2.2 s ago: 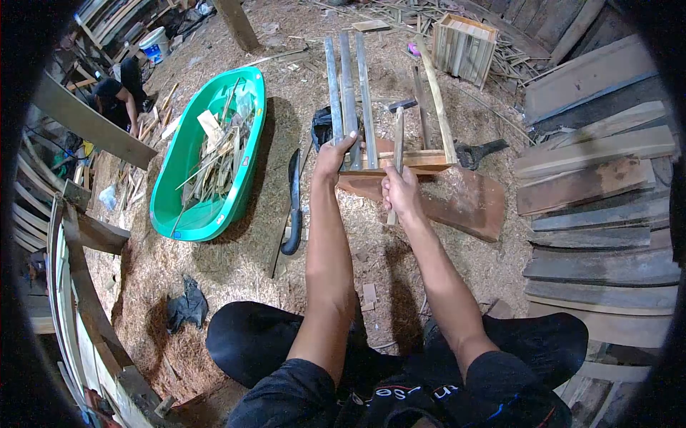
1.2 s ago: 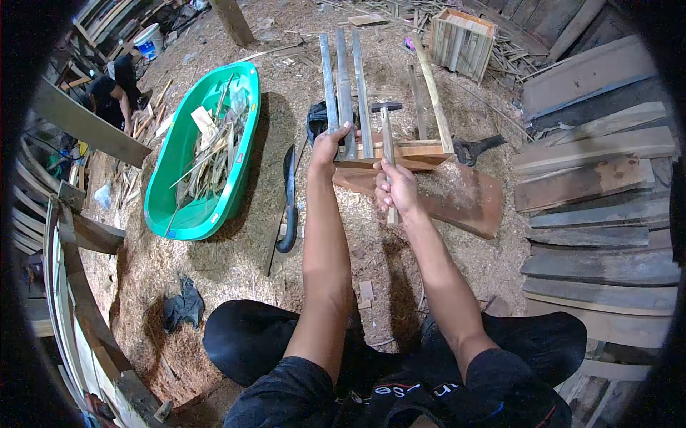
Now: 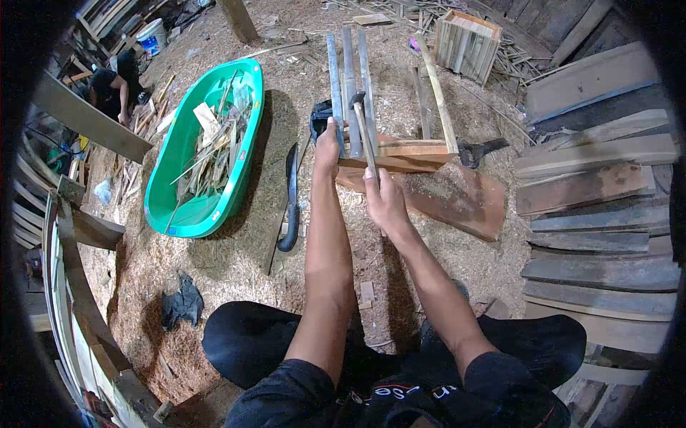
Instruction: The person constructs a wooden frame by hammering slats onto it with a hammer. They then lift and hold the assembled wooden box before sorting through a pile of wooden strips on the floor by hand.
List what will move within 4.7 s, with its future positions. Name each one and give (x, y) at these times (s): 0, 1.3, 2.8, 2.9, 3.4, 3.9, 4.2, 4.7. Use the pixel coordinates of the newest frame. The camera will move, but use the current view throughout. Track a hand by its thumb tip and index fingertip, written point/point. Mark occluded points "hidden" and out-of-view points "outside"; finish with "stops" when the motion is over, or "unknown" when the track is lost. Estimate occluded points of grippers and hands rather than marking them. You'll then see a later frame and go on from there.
wooden-handled hammer: (366, 139) (414, 117) (469, 139) (468, 137) (483, 131) (484, 142) (483, 142) (461, 142)
unfinished wooden frame with slats: (389, 128) (389, 128) (385, 128) (386, 133) (390, 153) (396, 148) stops
left hand: (329, 118)/(347, 125) (351, 121)/(352, 128) (316, 129)/(338, 133) (323, 120)/(338, 130) (327, 126)/(334, 139) (312, 120)/(338, 123) (310, 127)/(339, 127) (355, 174)/(343, 167)
right hand: (368, 172)/(370, 174) (400, 153)/(403, 159) (454, 137)/(451, 140) (456, 139)/(455, 143) (469, 128)/(462, 127) (480, 132)/(471, 130) (466, 137)/(460, 140) (443, 186)/(449, 183)

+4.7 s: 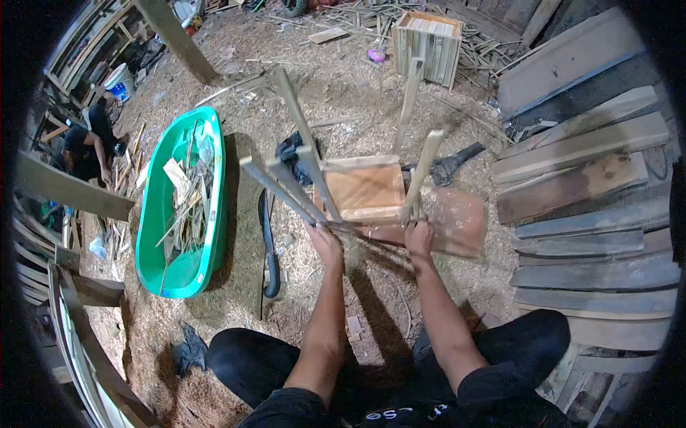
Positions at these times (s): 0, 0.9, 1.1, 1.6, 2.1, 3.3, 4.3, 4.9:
unfinished wooden frame with slats: (358, 184) (373, 28) stops
assembled wooden box: (427, 47) (427, 47) (427, 47) (427, 47) (427, 47) (431, 46) (356, 17) (329, 20)

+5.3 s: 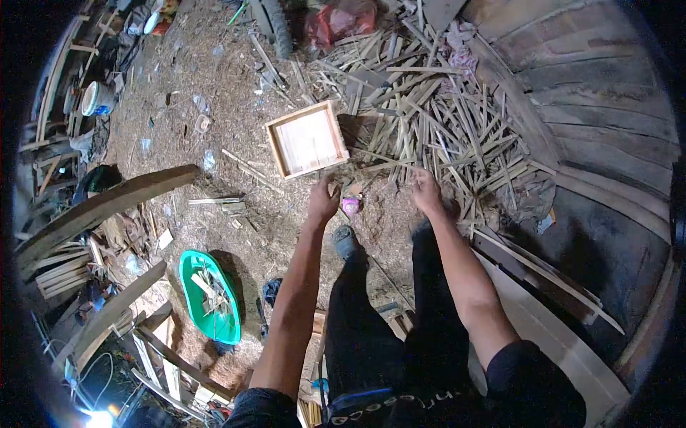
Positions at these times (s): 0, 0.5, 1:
left hand: (339, 186)/(332, 173) (435, 174)/(427, 164) (450, 130)/(447, 119)
right hand: (413, 181)/(420, 165) (479, 179)/(489, 169) (467, 137)/(481, 131)

